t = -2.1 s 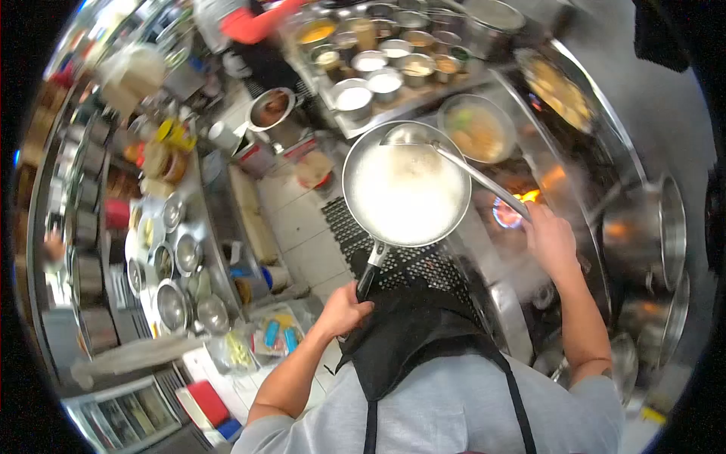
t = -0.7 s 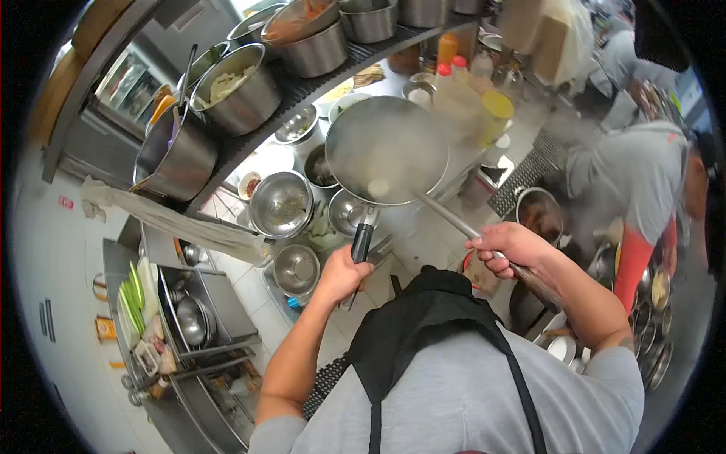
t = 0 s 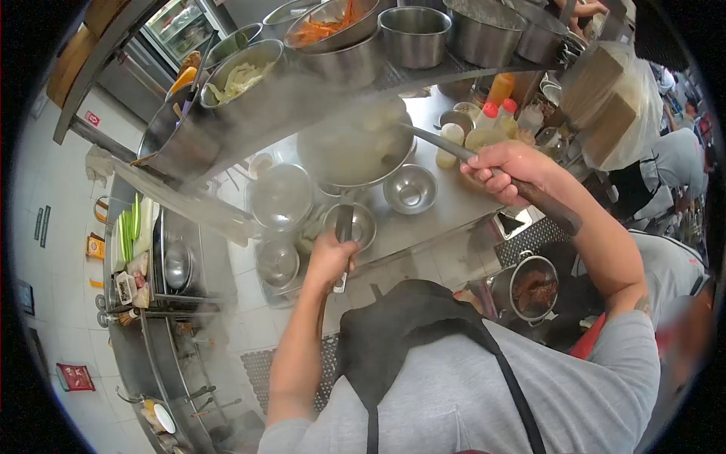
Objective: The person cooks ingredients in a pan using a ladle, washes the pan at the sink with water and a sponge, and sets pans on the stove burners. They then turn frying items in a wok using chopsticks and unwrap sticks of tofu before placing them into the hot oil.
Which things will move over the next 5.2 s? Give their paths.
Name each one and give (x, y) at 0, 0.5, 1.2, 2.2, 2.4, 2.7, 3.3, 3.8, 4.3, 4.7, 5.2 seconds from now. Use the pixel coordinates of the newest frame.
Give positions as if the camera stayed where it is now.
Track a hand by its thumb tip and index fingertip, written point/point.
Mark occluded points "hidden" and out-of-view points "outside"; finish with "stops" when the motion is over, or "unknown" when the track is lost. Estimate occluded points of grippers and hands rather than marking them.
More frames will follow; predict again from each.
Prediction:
gray frying pan with black handle: (355, 143) (342, 158) (321, 163) (337, 162) (338, 157) (348, 154) (372, 152) (365, 149) (338, 156) (322, 161) (315, 154)
long metal ladle: (463, 155) (456, 119) (435, 136) (421, 163) (429, 172) (444, 147) (444, 220) (446, 190) (463, 133) (442, 132) (438, 138)
left hand: (357, 244)/(352, 245) (348, 269)/(342, 268) (335, 268)/(329, 271) (350, 268)/(346, 269) (351, 262)/(346, 260) (356, 261)/(352, 259) (372, 259)/(366, 260) (371, 258)/(364, 259) (352, 264)/(347, 268) (337, 270)/(332, 272) (334, 257)/(328, 260)
right hand: (472, 160)/(469, 171) (462, 126)/(461, 133) (453, 161)/(457, 158) (458, 176)/(452, 165) (484, 189)/(476, 177) (487, 179)/(491, 172) (455, 234)/(454, 240) (459, 196)/(450, 205) (475, 135)/(469, 145) (448, 145)/(457, 151) (461, 166)/(463, 161)

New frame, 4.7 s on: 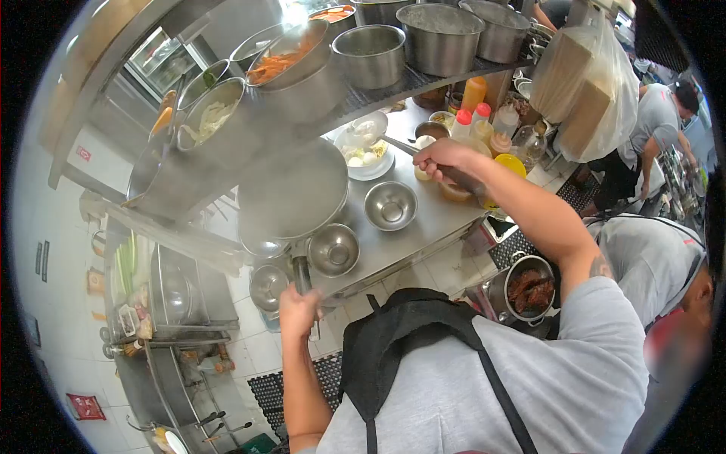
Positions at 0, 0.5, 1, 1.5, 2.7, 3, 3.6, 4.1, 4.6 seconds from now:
gray frying pan with black handle: (294, 191) (286, 185) (302, 181) (331, 170) (276, 186) (274, 183) (286, 174) (299, 168) (283, 184)
long metal ladle: (408, 149) (409, 153) (399, 166) (416, 218) (405, 150) (404, 154) (393, 149) (401, 183) (404, 148)
left hand: (318, 293)/(313, 295) (314, 281)/(309, 285) (324, 277)/(321, 283) (345, 268)/(341, 268) (304, 279)/(301, 283) (300, 275)/(298, 280) (308, 259)/(306, 259) (318, 251)/(316, 255) (312, 271)/(307, 278)
right hand: (416, 161)/(424, 166) (434, 178)/(437, 174) (440, 190)/(441, 182) (435, 227)/(430, 235) (416, 159)/(418, 164) (409, 169)/(414, 177) (427, 186)/(430, 178) (414, 192)/(417, 200) (422, 159)/(418, 163)

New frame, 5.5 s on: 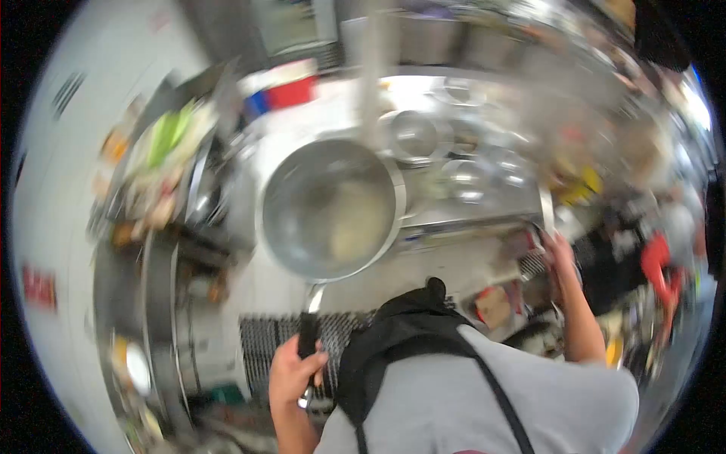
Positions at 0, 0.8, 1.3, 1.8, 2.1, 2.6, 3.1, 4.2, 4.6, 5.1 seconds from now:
gray frying pan with black handle: (331, 211) (94, 305) (116, 309) (108, 304) (108, 304) (114, 306) (100, 305) (112, 323) (110, 317) (109, 317)
long metal ladle: (547, 213) (134, 253) (106, 306) (113, 293) (122, 297) (128, 253) (130, 253) (123, 257) (118, 293) (106, 309)
left hand: (326, 357)/(319, 351) (122, 334)/(124, 337) (140, 325)/(144, 333) (91, 317)/(88, 316) (100, 305)/(103, 307) (142, 333)/(146, 338) (136, 330)/(139, 334) (147, 326)/(151, 329) stops
right hand: (544, 235)/(540, 233) (156, 256)/(149, 249) (114, 289)/(111, 290) (114, 291)/(115, 292) (125, 294)/(128, 291) (135, 247)/(134, 245) (136, 248)/(137, 243) (136, 243)/(134, 239) (126, 271)/(122, 272) (114, 294)/(110, 294)

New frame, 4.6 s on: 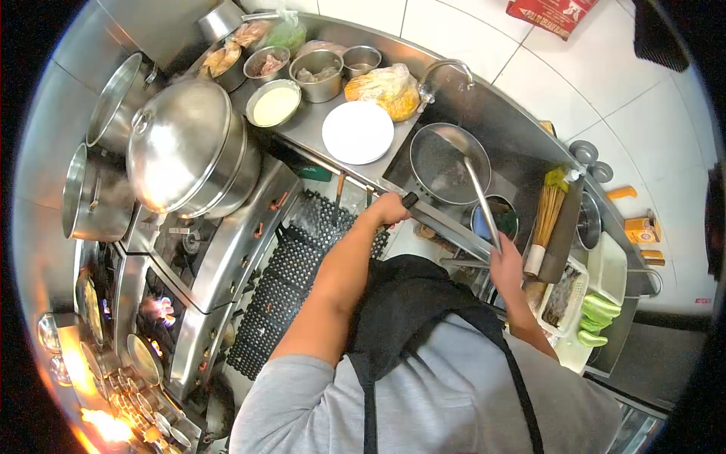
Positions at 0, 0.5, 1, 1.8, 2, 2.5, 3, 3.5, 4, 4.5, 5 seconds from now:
gray frying pan with black handle: (449, 165) (450, 164) (448, 165) (443, 169) (439, 171) (441, 167) (436, 168) (459, 163) (436, 170) (446, 163) (476, 167)
long metal ladle: (480, 195) (468, 151) (454, 179) (486, 181) (487, 177) (487, 179) (482, 190) (513, 207) (511, 210) (513, 208) (519, 221)
right hand: (497, 249)/(501, 233) (480, 198)/(486, 182) (474, 226)/(477, 210) (502, 237)/(509, 223) (503, 238)/(509, 226) (494, 237)/(503, 226) (496, 249)/(499, 235) (508, 257)/(515, 247) (509, 251)/(513, 243) (510, 257)/(514, 245) (511, 267)/(514, 259)

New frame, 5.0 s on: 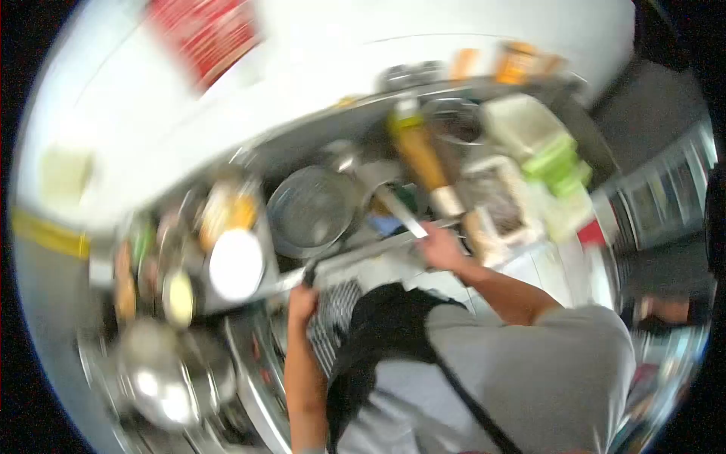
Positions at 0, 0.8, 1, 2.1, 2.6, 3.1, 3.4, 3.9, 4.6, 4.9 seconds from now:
gray frying pan with black handle: (311, 212) (343, 229) (352, 234) (342, 226) (323, 215) (315, 218) (306, 211) (294, 204) (294, 211) (289, 213)
long metal ladle: (391, 202) (471, 362) (464, 412) (434, 439) (431, 430) (451, 406) (459, 390) (453, 377) (450, 339) (425, 286)
left hand: (317, 290)/(316, 299) (342, 307)/(338, 305) (347, 315)/(345, 311) (314, 299)/(316, 297) (318, 281)/(315, 284) (308, 293)/(306, 294) (301, 293)/(298, 294) (294, 292)/(290, 293) (295, 294)/(291, 297) (298, 302)/(295, 305)
right hand: (421, 241)/(420, 231) (461, 400)/(464, 393) (440, 442)/(443, 439) outside (414, 450)/(416, 452) (434, 438)/(439, 437) (445, 422)/(451, 421) (443, 413)/(449, 410) (445, 381)/(452, 378) (439, 329)/(445, 317)

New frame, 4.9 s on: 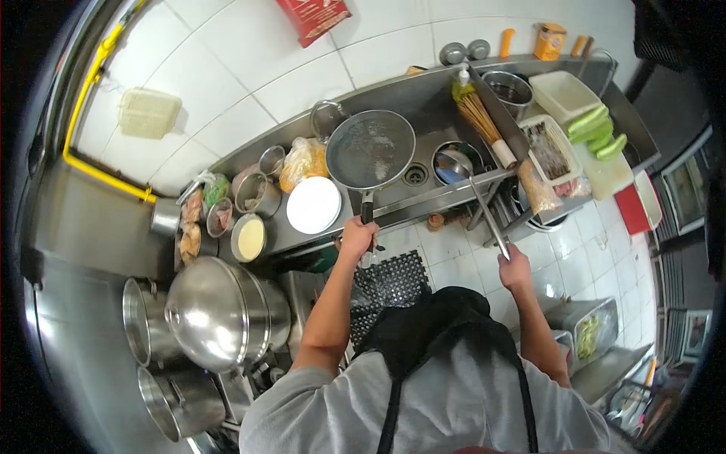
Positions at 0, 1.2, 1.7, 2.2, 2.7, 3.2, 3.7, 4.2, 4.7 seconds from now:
gray frying pan with black handle: (370, 151) (318, 437) outside outside stops
long metal ladle: (488, 216) (374, 157) (408, 307) (383, 364) (346, 376) (335, 403) outside outside outside
left hand: (375, 226)/(371, 229) (384, 449)/(387, 449) outside outside outside/(361, 453) outside outside outside outside
right hand: (502, 256)/(506, 247) (401, 174)/(405, 169) (448, 319)/(453, 311) (415, 364)/(417, 358) (369, 374)/(363, 369) (357, 403)/(355, 400) outside outside outside

